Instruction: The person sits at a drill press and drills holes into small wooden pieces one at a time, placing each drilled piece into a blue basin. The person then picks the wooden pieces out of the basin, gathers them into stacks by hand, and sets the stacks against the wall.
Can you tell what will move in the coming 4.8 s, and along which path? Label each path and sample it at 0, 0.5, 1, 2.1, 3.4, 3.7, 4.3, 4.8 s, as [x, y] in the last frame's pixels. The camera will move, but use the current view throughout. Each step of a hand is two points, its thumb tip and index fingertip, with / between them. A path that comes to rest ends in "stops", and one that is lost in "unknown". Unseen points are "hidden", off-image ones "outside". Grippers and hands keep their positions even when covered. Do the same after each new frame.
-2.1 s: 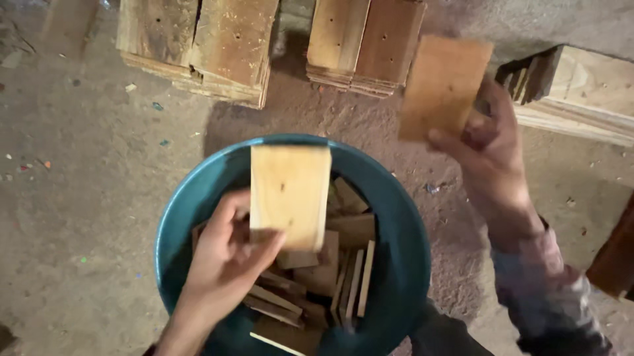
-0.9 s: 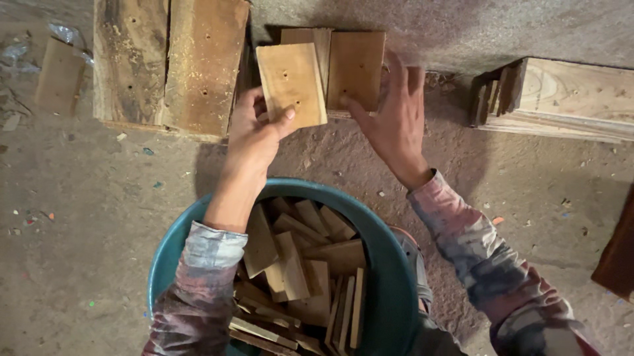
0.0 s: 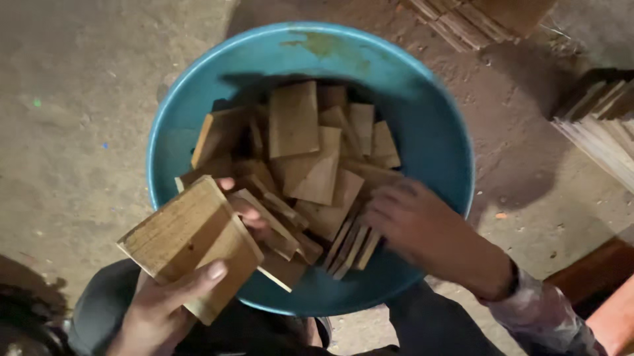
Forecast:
stack of small wooden pieces: [193, 247] [218, 230] [243, 222] [78, 266] [127, 275] [119, 277] [227, 224] [247, 224]
left hand: [221, 262]/[239, 177] [187, 267]/[244, 166] [245, 232]/[273, 166] [163, 289]/[58, 264] [140, 280]/[161, 204] [128, 288]/[150, 203] [263, 287]/[236, 168] [286, 256]/[280, 183]
right hand: [388, 248]/[364, 222] [346, 198]/[349, 160] [272, 238]/[290, 183] [321, 187]/[287, 133] [338, 171]/[282, 159] [367, 191]/[284, 152] [270, 275]/[256, 161] [269, 273]/[263, 169]

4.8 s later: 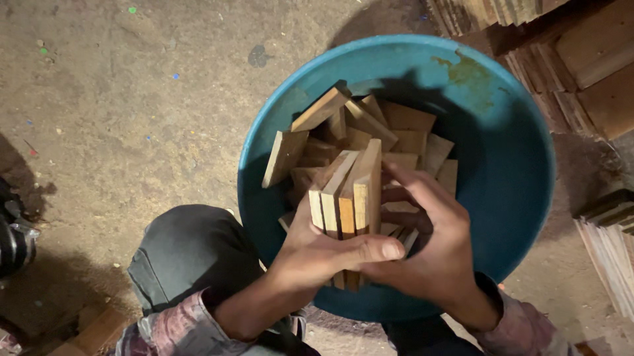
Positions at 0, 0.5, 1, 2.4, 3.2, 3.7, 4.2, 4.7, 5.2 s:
stack of small wooden pieces: [347, 203] [341, 201] [310, 211] [304, 184] outside outside [594, 158] [565, 140] [571, 142]
left hand: [391, 243]/[377, 179] [379, 246]/[358, 170] [348, 247]/[329, 172] [353, 244]/[333, 177] outside outside [588, 88]/[607, 8] [580, 88]/[599, 12] [607, 85]/[604, 14]
right hand: [354, 253]/[384, 160] [353, 270]/[378, 169] [384, 232]/[400, 157] [344, 253]/[359, 179] [612, 220]/[624, 177] outside [601, 164]/[605, 161] [564, 142]/[588, 151] [524, 150]/[593, 154]

